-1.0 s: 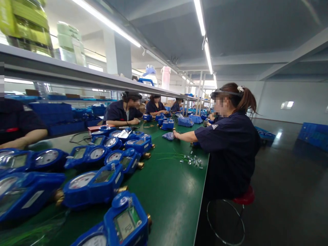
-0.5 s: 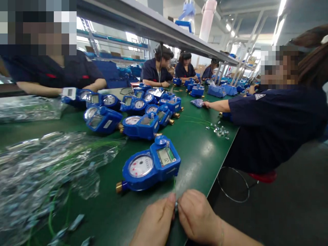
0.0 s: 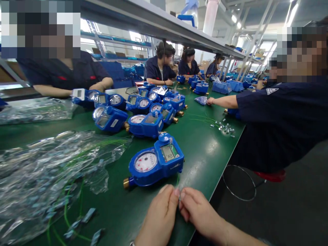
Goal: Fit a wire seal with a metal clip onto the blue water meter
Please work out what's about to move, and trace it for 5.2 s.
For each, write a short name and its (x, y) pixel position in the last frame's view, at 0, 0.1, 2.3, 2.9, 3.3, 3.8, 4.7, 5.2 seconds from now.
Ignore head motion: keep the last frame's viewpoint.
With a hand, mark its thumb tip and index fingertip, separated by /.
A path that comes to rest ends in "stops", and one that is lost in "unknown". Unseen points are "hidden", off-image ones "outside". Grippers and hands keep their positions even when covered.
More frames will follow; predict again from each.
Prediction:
blue water meter: (156, 163) (156, 163) (156, 163) (156, 163) (156, 163) (156, 163) (149, 173) (164, 172)
green wire seal with metal clip: (179, 195) (179, 196) (179, 186) (180, 183) (178, 181) (165, 195) (109, 193) (109, 193)
right hand: (182, 196)/(181, 209) (183, 201)/(179, 203) (185, 191)/(181, 192) (185, 186)/(184, 191) (181, 180)/(181, 190) (182, 172)/(183, 161) (161, 196)/(171, 167) (219, 173)/(205, 174)

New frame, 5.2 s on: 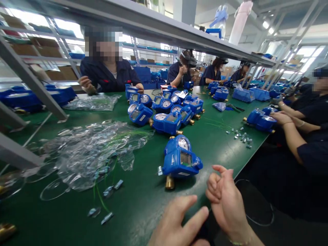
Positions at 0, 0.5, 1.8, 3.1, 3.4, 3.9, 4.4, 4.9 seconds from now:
blue water meter: (180, 159) (163, 151) stops
green wire seal with metal clip: hidden (217, 187) hidden (191, 190) (191, 189) (189, 185) (183, 186) (182, 187)
left hand: (204, 235)/(208, 209) (155, 162)/(155, 151) (155, 170)/(151, 161) (159, 207)/(160, 215) (163, 187)/(164, 198) (172, 193)/(172, 196) stops
right hand: (229, 169)/(215, 167) (215, 175)/(209, 173) (181, 175)/(181, 174) (188, 184)/(189, 183) (196, 177)/(190, 183) (189, 187)/(193, 177) (183, 191)/(185, 186) (180, 195)/(183, 185)

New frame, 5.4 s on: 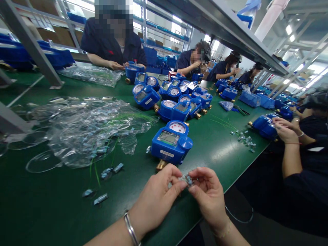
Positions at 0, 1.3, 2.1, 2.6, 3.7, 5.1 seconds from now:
green wire seal with metal clip: (188, 180) (185, 180) (186, 180) (185, 179) (180, 183) (177, 180)
left hand: (185, 182)/(184, 180) (184, 180)/(188, 186) (187, 180)/(189, 187) (185, 179)/(188, 186) (180, 173)/(178, 189) (178, 170)/(177, 182)
right hand: (192, 190)/(200, 174) (189, 188)/(185, 186) (189, 190)/(183, 186) (188, 183)/(184, 195) (182, 188)/(178, 188) (181, 175)/(176, 187)

